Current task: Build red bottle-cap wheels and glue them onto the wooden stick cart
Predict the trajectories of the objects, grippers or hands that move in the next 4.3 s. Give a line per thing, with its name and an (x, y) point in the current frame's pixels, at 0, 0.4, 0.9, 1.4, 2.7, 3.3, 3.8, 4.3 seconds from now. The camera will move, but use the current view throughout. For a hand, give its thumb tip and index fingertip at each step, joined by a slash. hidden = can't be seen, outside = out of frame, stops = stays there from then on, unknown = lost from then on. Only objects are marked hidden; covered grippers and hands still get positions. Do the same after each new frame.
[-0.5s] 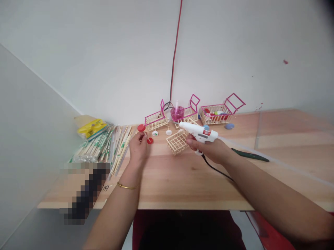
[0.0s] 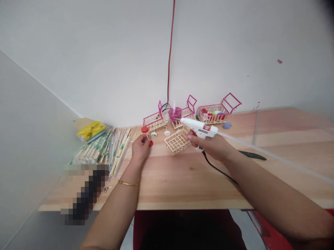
white hot glue gun: (200, 128) (206, 124) (201, 129) (197, 132) (191, 138) (187, 141) (192, 138) (199, 132)
stick axle with two red cap wheels: (148, 137) (150, 137) (157, 138) (169, 144) (177, 154) (174, 155) stops
left hand: (149, 139)/(150, 139) (151, 140)/(152, 140) (157, 142)/(160, 141) (166, 147)/(169, 146) (175, 158)/(174, 152) (183, 161)/(178, 151) (182, 160)/(179, 150) (180, 160)/(177, 151)
right hand: (187, 137)/(190, 139) (192, 130)/(196, 133) (186, 137)/(188, 137) (183, 140)/(181, 136) (180, 145)/(182, 147) (177, 148)/(180, 152) (180, 143)/(182, 149) (188, 134)/(188, 139)

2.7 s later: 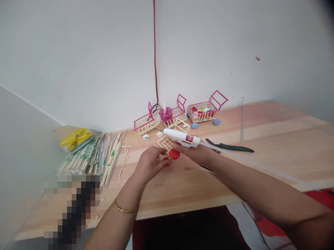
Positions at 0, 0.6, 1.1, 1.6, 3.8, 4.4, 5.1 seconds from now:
white hot glue gun: (183, 139) (178, 142) (180, 139) (184, 134) (187, 137) (220, 139) (226, 145)
stick axle with two red cap wheels: (171, 156) (167, 158) (165, 158) (164, 159) (144, 142) (143, 140) (148, 143)
left hand: (169, 160)/(167, 154) (177, 163)/(172, 153) (175, 163)/(172, 152) (174, 163)/(170, 153) (149, 142)/(143, 134) (146, 142)/(148, 141) (149, 144)/(151, 141)
right hand: (173, 147)/(175, 149) (170, 150)/(173, 154) (173, 145)/(175, 151) (180, 135)/(180, 140) (176, 144)/(177, 144) (218, 143)/(219, 137) (217, 140)/(216, 137)

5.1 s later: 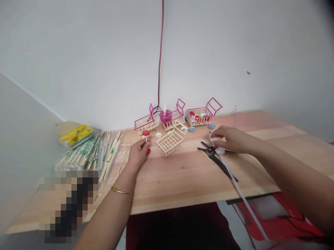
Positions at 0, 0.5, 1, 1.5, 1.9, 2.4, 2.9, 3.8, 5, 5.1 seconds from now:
short wooden stick: (205, 156) (196, 155) (202, 136) (193, 112) (190, 113) (182, 115) (167, 126) (190, 113) (185, 149) (186, 146)
red bottle cap: hidden hidden (191, 114) (191, 114) (192, 113) (172, 126) (150, 144) (156, 148) (160, 157) (159, 155)
red bottle cap: hidden hidden hidden hidden hidden hidden (184, 115) (194, 112) (185, 152) (186, 152)
left hand: (149, 143)/(150, 141) (146, 142)/(147, 138) (147, 145)/(147, 140) (145, 144)/(146, 139) (144, 143)/(145, 140) (150, 143)/(145, 146) (156, 148)/(153, 139) (161, 154)/(159, 145) (163, 163)/(163, 157) (162, 159)/(162, 153)
right hand: (212, 142)/(210, 140) (192, 145)/(195, 145) (198, 130)/(202, 132) (199, 116)/(198, 117) (196, 115)/(198, 114) (175, 126)/(176, 125) (158, 136)/(160, 136) (195, 112)/(196, 114) (177, 135)/(180, 151) (178, 135)/(182, 150)

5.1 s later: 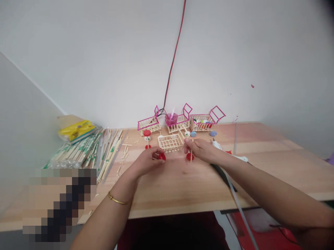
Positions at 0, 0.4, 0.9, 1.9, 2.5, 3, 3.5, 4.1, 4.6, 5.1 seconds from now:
white hot glue gun: (223, 151) (223, 151) (223, 151) (235, 141) (186, 158) stops
short wooden stick: (192, 151) (182, 152) (178, 155) (164, 157) (158, 155) (158, 151) (165, 161) stops
red bottle cap: (162, 158) (168, 162) (173, 164) (168, 167) stops
left hand: (164, 162)/(165, 156) (168, 168)/(170, 161) (177, 168)/(176, 163) (168, 157)/(165, 159) (163, 159)/(164, 159) (164, 155)/(165, 157) (169, 173)/(168, 165) (169, 170)/(169, 168) stops
right hand: (183, 139)/(185, 154) (177, 157)/(183, 162) (174, 161)/(175, 164) (228, 145)/(222, 145) (183, 167)/(180, 164) (183, 169)/(183, 168) stops

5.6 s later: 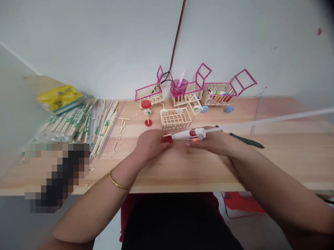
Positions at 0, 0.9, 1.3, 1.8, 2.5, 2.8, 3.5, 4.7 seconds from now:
short wooden stick: (166, 135) (163, 138) (164, 141) stops
left hand: (171, 143)/(168, 141) (170, 138)/(167, 133) (170, 140)/(169, 136) stops

